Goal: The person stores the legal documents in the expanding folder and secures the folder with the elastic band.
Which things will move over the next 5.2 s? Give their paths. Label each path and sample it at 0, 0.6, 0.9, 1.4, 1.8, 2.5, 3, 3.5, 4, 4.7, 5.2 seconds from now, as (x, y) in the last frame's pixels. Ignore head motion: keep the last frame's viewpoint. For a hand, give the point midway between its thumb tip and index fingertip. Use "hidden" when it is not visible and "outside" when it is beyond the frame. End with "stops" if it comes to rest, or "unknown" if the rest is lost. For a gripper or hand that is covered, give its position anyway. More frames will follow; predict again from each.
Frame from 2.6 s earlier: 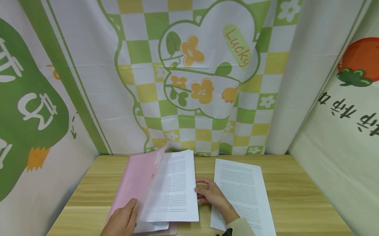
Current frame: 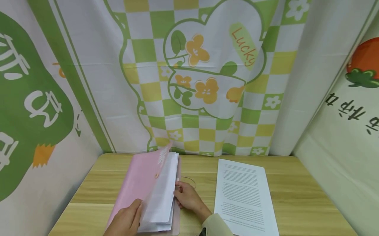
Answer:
printed white document: (245, 197) (245, 197) (245, 197) (245, 197) (245, 197) (244, 198) (243, 198) (243, 198) (240, 194) (217, 188) (202, 186)
right hand: (175, 188) (180, 188) (189, 187) (219, 187) (253, 193) (259, 204) (259, 199) (265, 197) (264, 193) (245, 186) (229, 183)

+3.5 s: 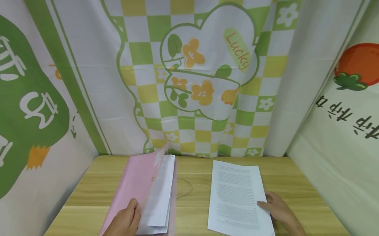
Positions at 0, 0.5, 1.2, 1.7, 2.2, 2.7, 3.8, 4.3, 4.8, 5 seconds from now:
printed white document: (238, 198) (235, 194) (213, 189) (198, 187) (190, 187) (185, 185) (175, 186) (169, 187) stops
right hand: (260, 196) (259, 193) (240, 186) (224, 183) (216, 181) (210, 179) (199, 179) (193, 179) stops

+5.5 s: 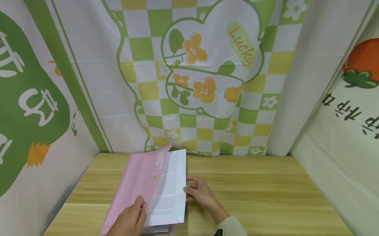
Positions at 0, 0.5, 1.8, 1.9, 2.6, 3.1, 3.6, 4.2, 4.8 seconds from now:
pink expanding folder: (139, 186) (140, 187) (140, 188) (140, 188) (141, 189) (143, 191) (144, 191) stops
printed white document: (166, 189) (163, 191) (160, 200) (160, 200) (161, 204) hidden hidden hidden hidden
left hand: (148, 208) (150, 208) (150, 209) (150, 209) (153, 210) (163, 215) (168, 219) (164, 210) (163, 197)
right hand: (186, 182) (179, 183) (169, 185) (169, 186) (171, 186) (177, 186) (188, 185) (196, 182) (196, 182)

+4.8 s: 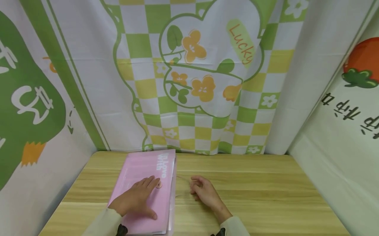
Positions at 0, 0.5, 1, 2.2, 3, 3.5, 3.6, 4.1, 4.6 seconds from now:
right hand: (194, 181) (191, 180) (181, 179) (166, 185) (163, 183) (162, 185) stops

